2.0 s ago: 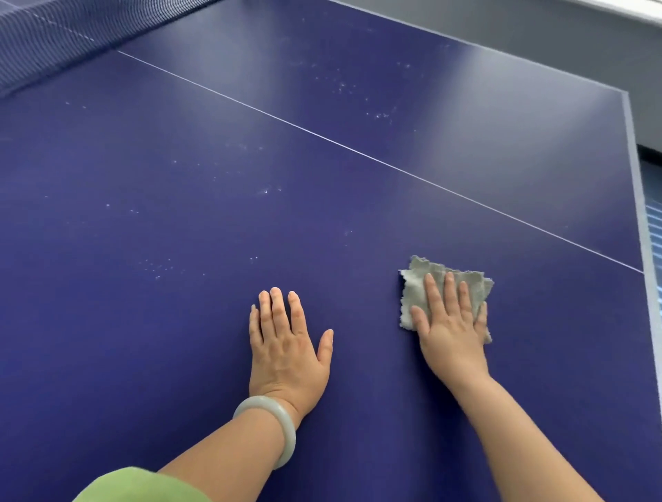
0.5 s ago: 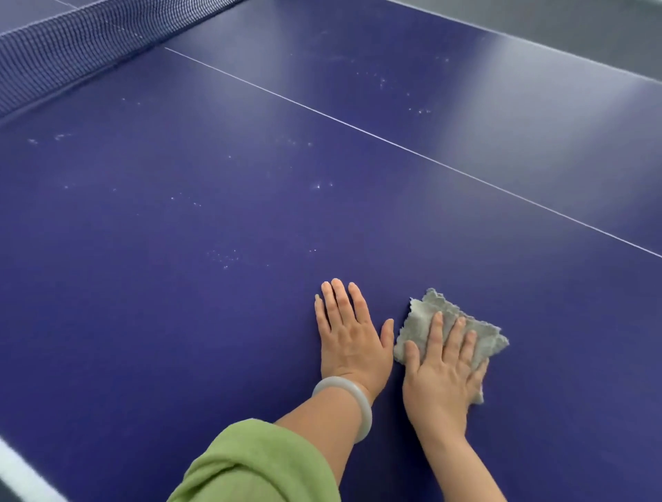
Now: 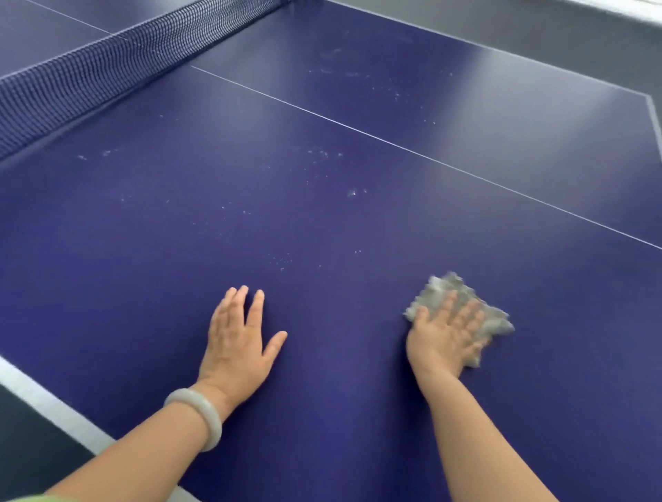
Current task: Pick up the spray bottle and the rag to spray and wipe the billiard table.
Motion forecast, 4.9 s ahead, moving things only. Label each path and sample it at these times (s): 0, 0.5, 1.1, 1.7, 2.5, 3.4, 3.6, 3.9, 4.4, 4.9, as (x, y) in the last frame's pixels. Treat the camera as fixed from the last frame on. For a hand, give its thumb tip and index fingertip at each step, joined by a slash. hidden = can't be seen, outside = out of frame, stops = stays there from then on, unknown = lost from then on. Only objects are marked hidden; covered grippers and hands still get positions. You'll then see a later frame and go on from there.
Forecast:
gray rag with zigzag edges: (457, 318) (456, 331) (343, 379) (339, 367) (336, 291) (378, 229) (361, 209) (389, 199) (324, 208) (328, 218)
left hand: (282, 329)/(256, 290) (271, 325)/(247, 293) (269, 325)/(247, 290) (265, 327)/(246, 291) (235, 293)/(224, 263) (224, 264)/(193, 251) (223, 260)/(193, 252) (223, 260)/(194, 253) stops
right hand: (427, 308)/(457, 292) (425, 326)/(456, 309) (308, 386)/(341, 353) (307, 377)/(335, 344) (308, 297)/(337, 270) (355, 238)/(371, 214) (338, 213)/(356, 193) (364, 206)/(379, 187) (307, 219)/(311, 193) (307, 229)/(320, 204)

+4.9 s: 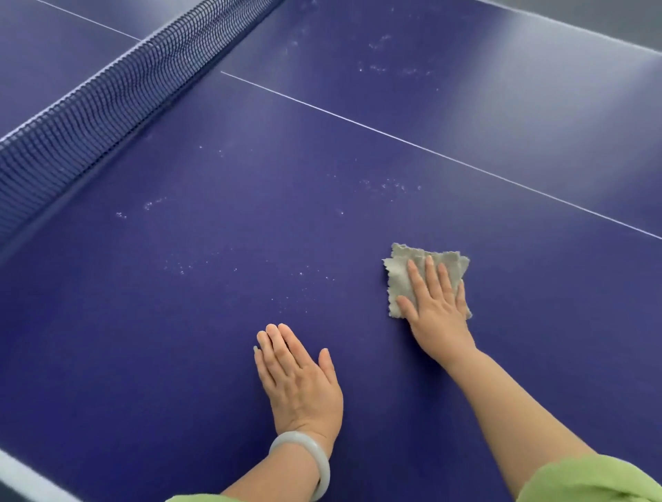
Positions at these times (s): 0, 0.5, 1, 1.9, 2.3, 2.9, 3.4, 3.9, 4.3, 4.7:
gray rag with zigzag edges: (427, 283) (389, 345) (340, 336) (351, 324) (349, 295) (329, 256) (232, 265) (284, 319) (409, 299) (476, 236)
left hand: (320, 354)/(280, 338) (308, 367)/(278, 325) (240, 377)/(211, 334) (239, 378)/(213, 334) (230, 378)/(204, 325) (185, 369)/(156, 327) (186, 371)/(158, 329) (183, 371)/(157, 331) (280, 281)/(261, 241) (292, 256)/(272, 227)
right hand: (403, 297)/(413, 262) (357, 353)/(389, 319) (308, 347)/(339, 310) (319, 328)/(352, 300) (320, 304)/(346, 272) (302, 267)/(326, 239) (218, 282)/(222, 245) (264, 337)/(276, 297) (380, 301)/(410, 274) (447, 236)/(472, 219)

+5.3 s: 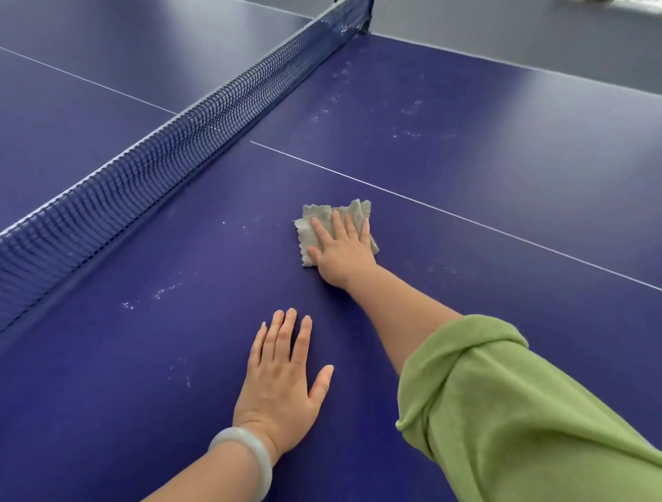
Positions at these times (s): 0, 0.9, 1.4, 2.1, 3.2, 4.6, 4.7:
gray rag with zigzag edges: (335, 233) (381, 279) (652, 350) (555, 292) (396, 357) (201, 335) (213, 336)
left hand: (325, 367)/(301, 328) (326, 366)/(302, 322) (326, 367)/(299, 328) (331, 362)/(303, 324) (124, 384)/(121, 355) (97, 376)/(96, 342) (75, 385)/(84, 353)
right hand: (310, 243)/(316, 218) (360, 285)/(368, 254) (610, 340)/(638, 325) (525, 294)/(544, 269) (364, 358)/(397, 328) (169, 355)/(200, 311) (184, 360)/(219, 316)

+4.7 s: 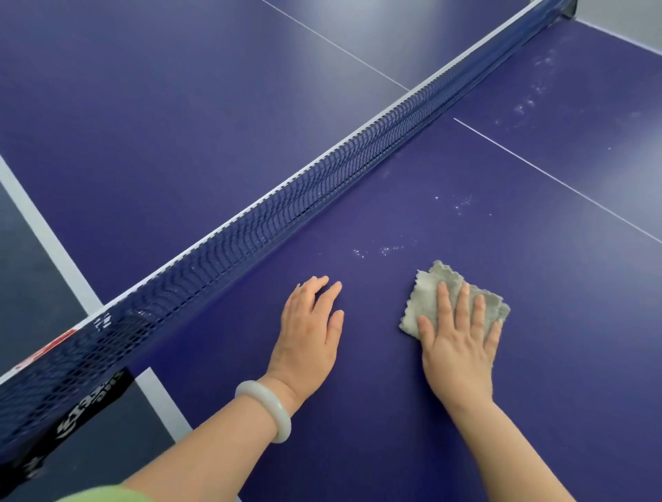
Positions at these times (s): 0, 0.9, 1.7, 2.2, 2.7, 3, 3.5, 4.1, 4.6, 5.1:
gray rag with zigzag edges: (453, 307) (330, 271) (445, 245) (456, 244) (584, 219) (475, 182) (450, 132) (489, 186) (427, 171) (465, 166)
left hand: (338, 313)/(335, 286) (286, 330)/(267, 301) (288, 333)/(266, 304) (379, 236)/(359, 200) (384, 227)/(359, 209) (382, 228)/(358, 212) (380, 232)/(357, 214) (383, 229)/(360, 207) (386, 226)/(365, 195) (385, 227)/(365, 196)
right hand: (429, 321)/(449, 289) (309, 287)/(313, 252) (421, 250)/(441, 226) (433, 250)/(450, 224) (556, 211)/(584, 206) (455, 187)/(467, 166) (429, 125)/(442, 120) (462, 193)/(477, 175) (409, 171)/(420, 152) (444, 172)/(451, 155)

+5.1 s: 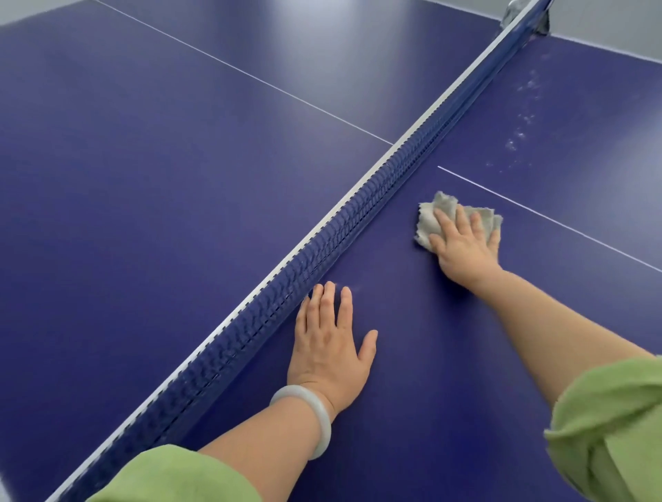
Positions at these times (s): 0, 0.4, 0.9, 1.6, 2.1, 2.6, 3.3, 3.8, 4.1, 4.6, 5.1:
gray rag with zigzag edges: (458, 226) (427, 239) (426, 288) (449, 323) (427, 313) (389, 259) (371, 293) (443, 434) outside outside outside
left hand: (371, 328)/(344, 284) (370, 328)/(343, 284) (371, 328)/(343, 286) (370, 329)/(342, 287) (275, 441)/(252, 368) (266, 442)/(251, 380) (263, 443)/(249, 372) (262, 439)/(246, 373) outside/(260, 431) outside outside
right hand: (435, 235)/(440, 212) (406, 252)/(407, 223) (402, 306)/(406, 268) (418, 337)/(439, 294) (391, 324)/(412, 286) (362, 261)/(380, 237) (336, 307)/(354, 273) (396, 439)/(433, 398) outside outside outside

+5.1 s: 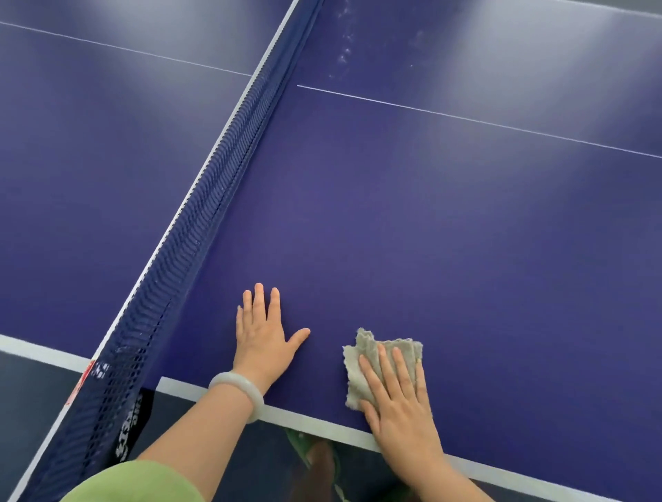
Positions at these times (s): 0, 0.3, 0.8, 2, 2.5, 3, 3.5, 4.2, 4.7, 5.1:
gray rag with zigzag edges: (383, 373) (560, 419) (655, 476) outside outside outside outside outside outside outside
left hand: (306, 325)/(270, 285) (403, 385)/(386, 328) (430, 403)/(404, 334) (592, 452)/(547, 370) (650, 489)/(634, 408) (634, 480)/(626, 404) outside outside outside outside
right hand: (368, 397)/(371, 356) (525, 412)/(552, 397) (608, 459)/(651, 450) outside outside outside outside outside outside outside

